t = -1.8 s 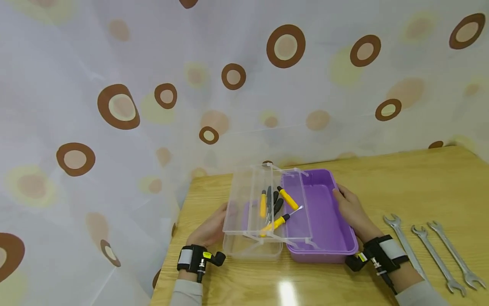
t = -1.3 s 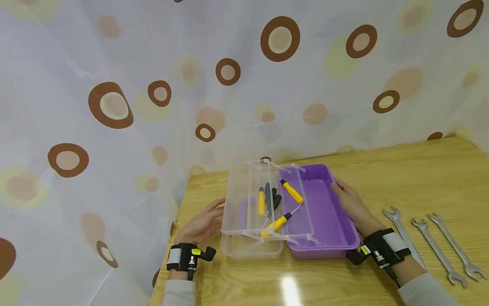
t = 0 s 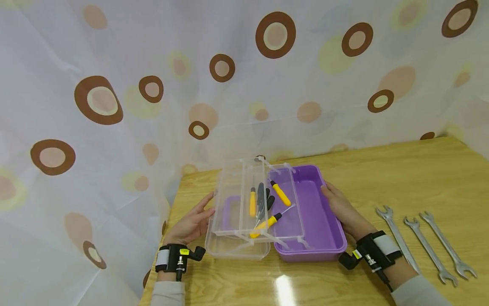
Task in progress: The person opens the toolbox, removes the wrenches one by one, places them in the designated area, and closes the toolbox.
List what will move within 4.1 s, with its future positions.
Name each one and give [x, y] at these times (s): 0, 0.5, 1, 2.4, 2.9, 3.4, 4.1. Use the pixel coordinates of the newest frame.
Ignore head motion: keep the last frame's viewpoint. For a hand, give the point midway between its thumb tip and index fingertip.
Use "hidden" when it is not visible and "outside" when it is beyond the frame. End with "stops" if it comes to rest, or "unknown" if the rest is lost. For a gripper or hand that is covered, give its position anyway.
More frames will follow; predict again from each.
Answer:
left hand: [222, 197] [221, 195] [222, 192] [223, 188] [223, 185] stops

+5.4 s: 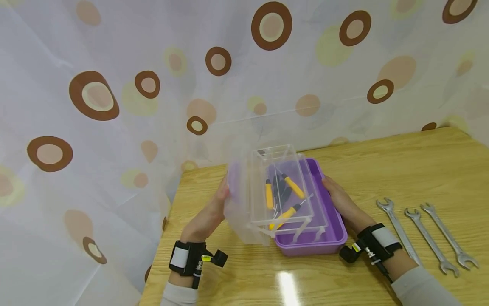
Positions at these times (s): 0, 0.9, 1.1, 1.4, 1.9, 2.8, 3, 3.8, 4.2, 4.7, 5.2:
purple toolbox with clear lid: [285, 200] [286, 199] [287, 199] [287, 199] [291, 199] [295, 199] [295, 199] [296, 199] stops
left hand: [239, 173] [248, 175] [249, 177] [252, 171] [255, 172] [253, 179] [253, 178] [261, 175] [262, 175] [273, 173] [276, 173]

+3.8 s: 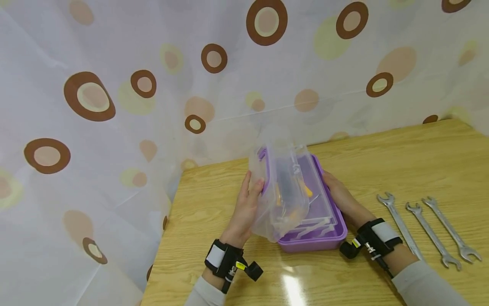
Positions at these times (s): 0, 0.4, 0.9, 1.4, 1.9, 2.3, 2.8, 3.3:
left hand: [260, 173] [260, 173] [271, 171] [274, 170] [277, 170] [279, 170] [284, 171] [287, 172]

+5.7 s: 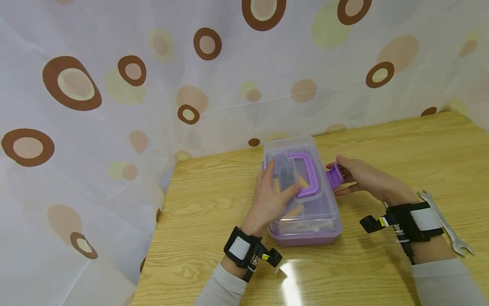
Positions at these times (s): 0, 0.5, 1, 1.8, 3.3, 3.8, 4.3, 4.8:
left hand: [289, 170] [290, 169] [290, 169] [290, 169] [286, 170] [286, 169] [276, 171] [279, 171]
right hand: [331, 162] [327, 163] [327, 163] [323, 166] [327, 156] [338, 150] [315, 163] [314, 166]

